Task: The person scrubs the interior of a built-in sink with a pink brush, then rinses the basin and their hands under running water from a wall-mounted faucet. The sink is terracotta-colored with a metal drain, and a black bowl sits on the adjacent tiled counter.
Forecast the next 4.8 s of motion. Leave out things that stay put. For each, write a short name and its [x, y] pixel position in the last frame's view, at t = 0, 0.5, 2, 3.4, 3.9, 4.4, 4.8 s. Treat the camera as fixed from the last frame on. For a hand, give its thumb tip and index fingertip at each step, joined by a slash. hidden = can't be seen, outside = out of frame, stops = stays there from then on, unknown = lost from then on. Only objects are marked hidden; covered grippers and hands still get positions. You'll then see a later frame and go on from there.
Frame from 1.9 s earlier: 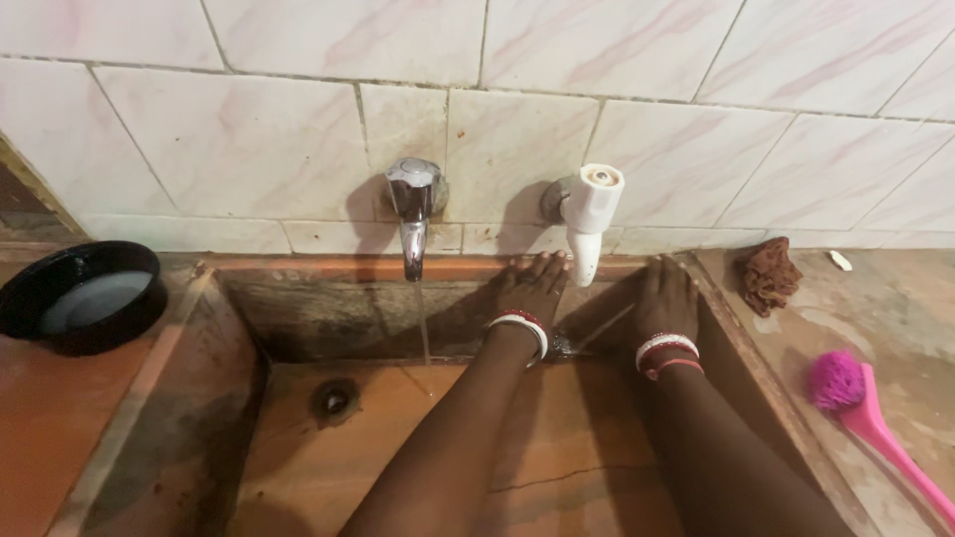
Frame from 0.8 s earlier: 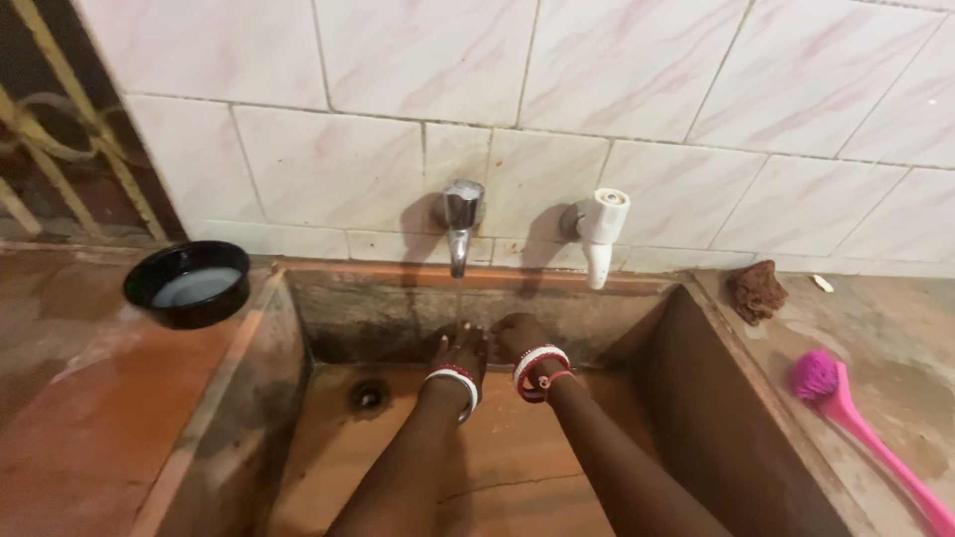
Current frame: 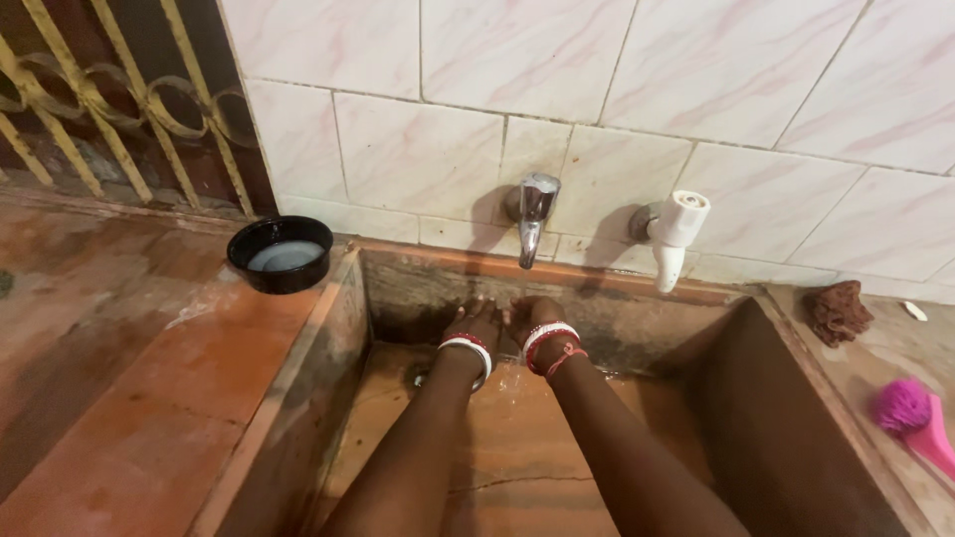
left hand: [490, 344]/[498, 309] [501, 345]/[509, 308] [713, 314]/[722, 286] [660, 317]/[675, 288] [624, 320]/[641, 285] [587, 361]/[608, 322] [543, 373]/[563, 340]
right hand: [521, 300]/[516, 301] [535, 300]/[523, 297] [758, 285]/[746, 288] [722, 327]/[713, 290] [694, 326]/[710, 283] [667, 328]/[651, 295] [602, 341]/[587, 324]

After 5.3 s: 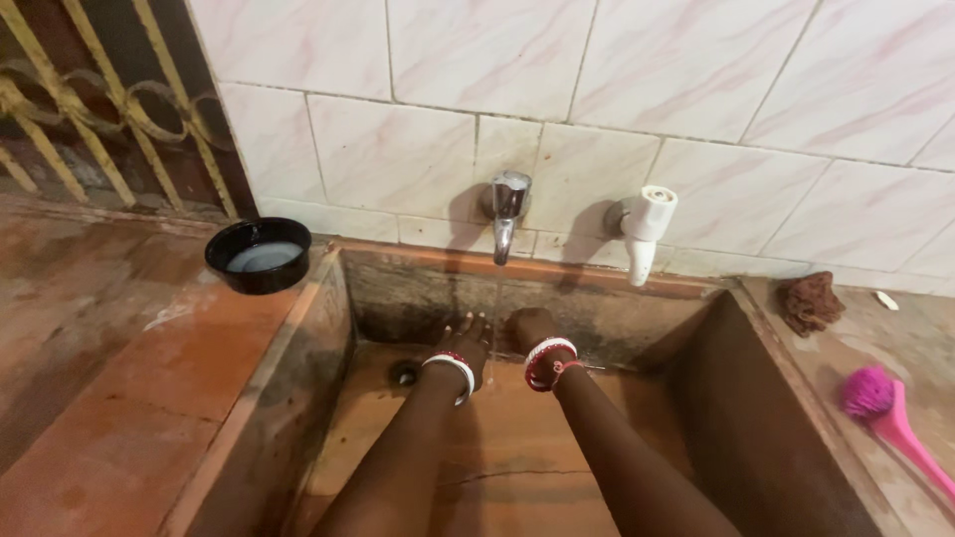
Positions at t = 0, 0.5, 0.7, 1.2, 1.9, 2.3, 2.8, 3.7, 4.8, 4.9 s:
left hand: [474, 370]/[486, 334] [464, 360]/[474, 327] [462, 362]/[473, 323] [482, 389]/[478, 347] [507, 463]/[501, 422] [554, 507]/[547, 448] [585, 534]/[584, 488] [502, 433]/[493, 396] [486, 436]/[480, 397] [484, 436]/[479, 397]
right hand: [508, 320]/[504, 323] [503, 304]/[496, 304] [500, 301]/[491, 300] [494, 315]/[485, 314] [544, 449]/[539, 455] [589, 452]/[589, 454] [559, 432]/[554, 430] [542, 393]/[560, 365] [498, 319]/[489, 324] [495, 317]/[489, 322]

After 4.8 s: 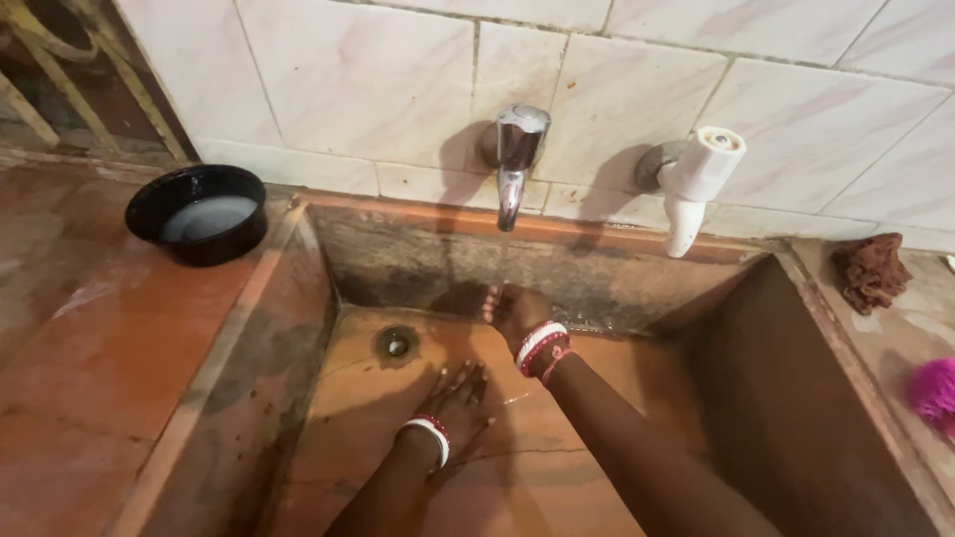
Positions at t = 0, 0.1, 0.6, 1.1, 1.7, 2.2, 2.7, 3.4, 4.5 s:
left hand: [491, 420]/[485, 374] [489, 420]/[483, 374] [487, 418]/[481, 371] [497, 415]/[491, 372] [557, 457]/[555, 408] outside/[664, 492] outside/[640, 519] [522, 472]/[523, 415] [458, 331]/[471, 290]
right hand: [506, 286]/[496, 291] [504, 283]/[495, 289] [496, 286]/[492, 287] [504, 300]/[501, 300] [587, 459]/[581, 462] [695, 486]/[700, 483] [639, 509]/[635, 488] outside/[565, 473] [496, 309]/[496, 299]

